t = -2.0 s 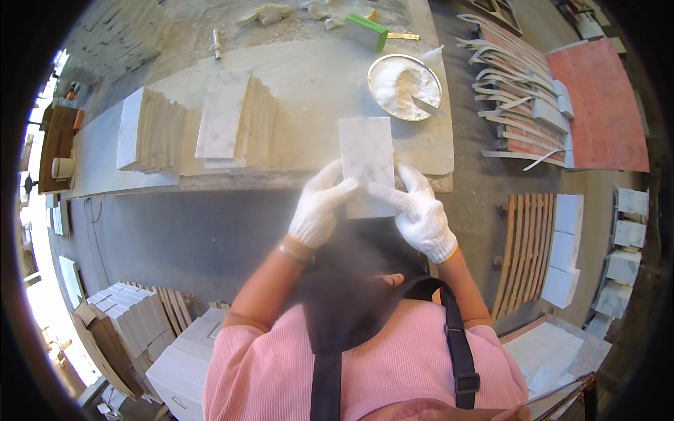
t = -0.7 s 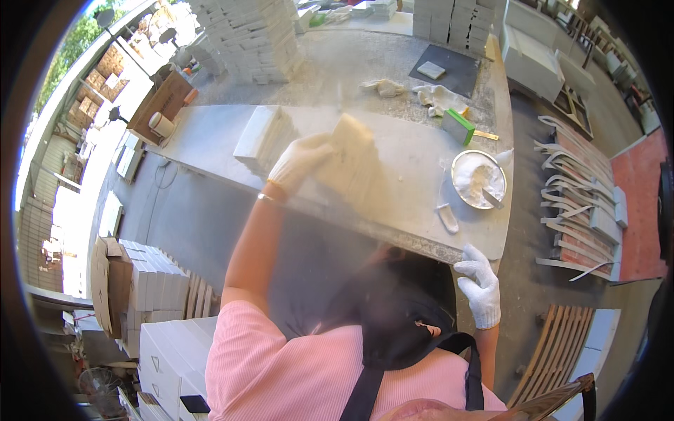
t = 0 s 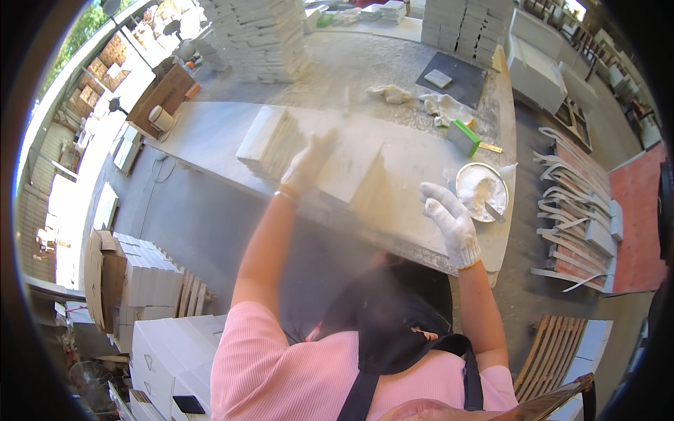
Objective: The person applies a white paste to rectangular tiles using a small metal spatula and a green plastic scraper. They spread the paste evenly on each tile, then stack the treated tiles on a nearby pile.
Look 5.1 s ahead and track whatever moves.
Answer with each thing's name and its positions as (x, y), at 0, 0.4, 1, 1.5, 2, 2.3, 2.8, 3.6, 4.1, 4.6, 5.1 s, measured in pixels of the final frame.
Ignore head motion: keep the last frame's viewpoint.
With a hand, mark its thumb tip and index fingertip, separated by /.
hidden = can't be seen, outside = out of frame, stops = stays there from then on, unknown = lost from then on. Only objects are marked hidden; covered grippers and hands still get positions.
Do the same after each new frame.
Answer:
white marble tile: (351, 167) (351, 167) (354, 175) (357, 184) (354, 208) (355, 207) (352, 223) (387, 225) (573, 290) (595, 245) (612, 167)
stack of white marble tiles: (360, 177) (354, 175) (348, 171) (352, 180) (351, 205) (351, 204) (348, 220) (385, 221) (576, 289) (599, 243) (614, 164)
left hand: (312, 138)/(332, 131) (325, 155)/(349, 140) (319, 160)/(338, 160) (323, 220)/(344, 222) (349, 233)/(353, 226) (343, 228)/(349, 221) (336, 262)/(340, 251) (322, 255)/(327, 238) (544, 289)/(533, 277) (578, 243)/(561, 235) (604, 161)/(588, 166)
right hand: (429, 204)/(425, 188) (387, 139)/(374, 148) (378, 146)/(373, 153) (365, 168)/(360, 162) (363, 197)/(358, 187) (368, 202)/(360, 184) (352, 202)/(351, 187) (407, 205)/(406, 184) (571, 280)/(556, 263) (596, 243)/(583, 229) (615, 175)/(601, 169)

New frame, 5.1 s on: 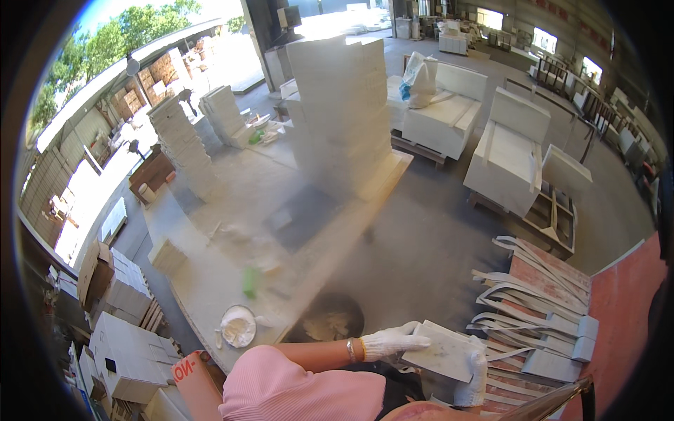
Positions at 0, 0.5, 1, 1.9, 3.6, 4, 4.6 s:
white marble tile: (442, 353) (475, 258) (475, 174) (400, 114) (295, 128) (294, 124) (293, 122)
stack of white marble tiles: (442, 352) (474, 257) (473, 174) (399, 115) (294, 130) (293, 126) (292, 125)
left hand: (429, 342)/(428, 334) (466, 245)/(463, 244) (466, 158)/(460, 165) (394, 102)/(390, 108) (298, 119)/(298, 131) (299, 115)/(297, 127) (300, 114)/(301, 123)
right hand: (477, 354)/(470, 336) (505, 239)/(489, 236) (495, 155)/(484, 159) (399, 98)/(392, 106) (282, 123)/(280, 132) (286, 114)/(280, 128) (290, 112)/(275, 122)

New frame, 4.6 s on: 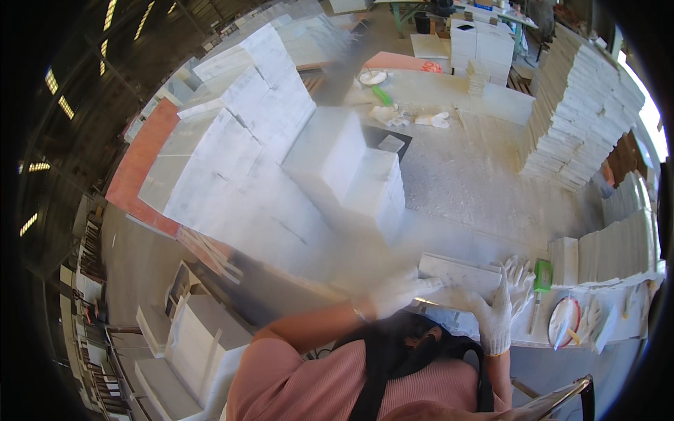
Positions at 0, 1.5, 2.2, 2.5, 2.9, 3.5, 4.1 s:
white marble tile: (456, 284) hidden (403, 201) (382, 175) (374, 170) (367, 170) (367, 170)
stack of white marble tiles: (458, 281) (459, 291) (403, 202) (383, 176) (375, 173) (368, 175) (368, 175)
left hand: (438, 286)/(437, 285) (435, 310)/(431, 261) (391, 233)/(388, 224) (374, 222)/(378, 215) (365, 241)/(368, 234) (416, 236)/(412, 219) (412, 224)/(407, 207)
right hand: (470, 295)/(493, 264) (458, 310)/(472, 277) (437, 187)/(422, 164) (412, 148)/(395, 141) (393, 143)/(384, 146) (392, 133)/(389, 123) (416, 190)/(416, 190)

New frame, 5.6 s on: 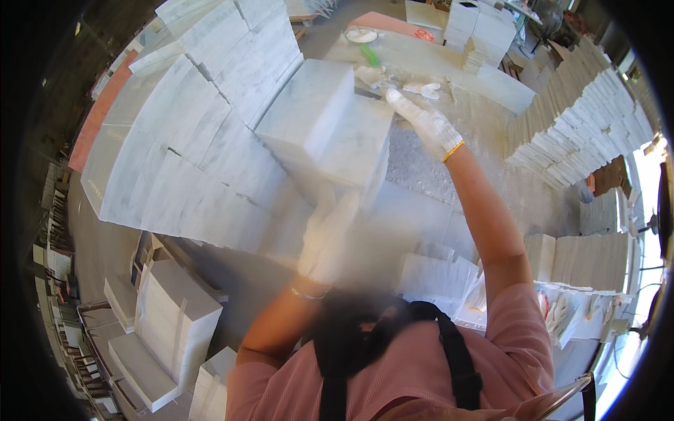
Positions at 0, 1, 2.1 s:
left hand: (348, 196)/(340, 187) (339, 203)/(343, 201) (336, 215)/(340, 212)
right hand: (396, 99)/(392, 98) (375, 206)/(381, 203) (402, 171)/(400, 170)

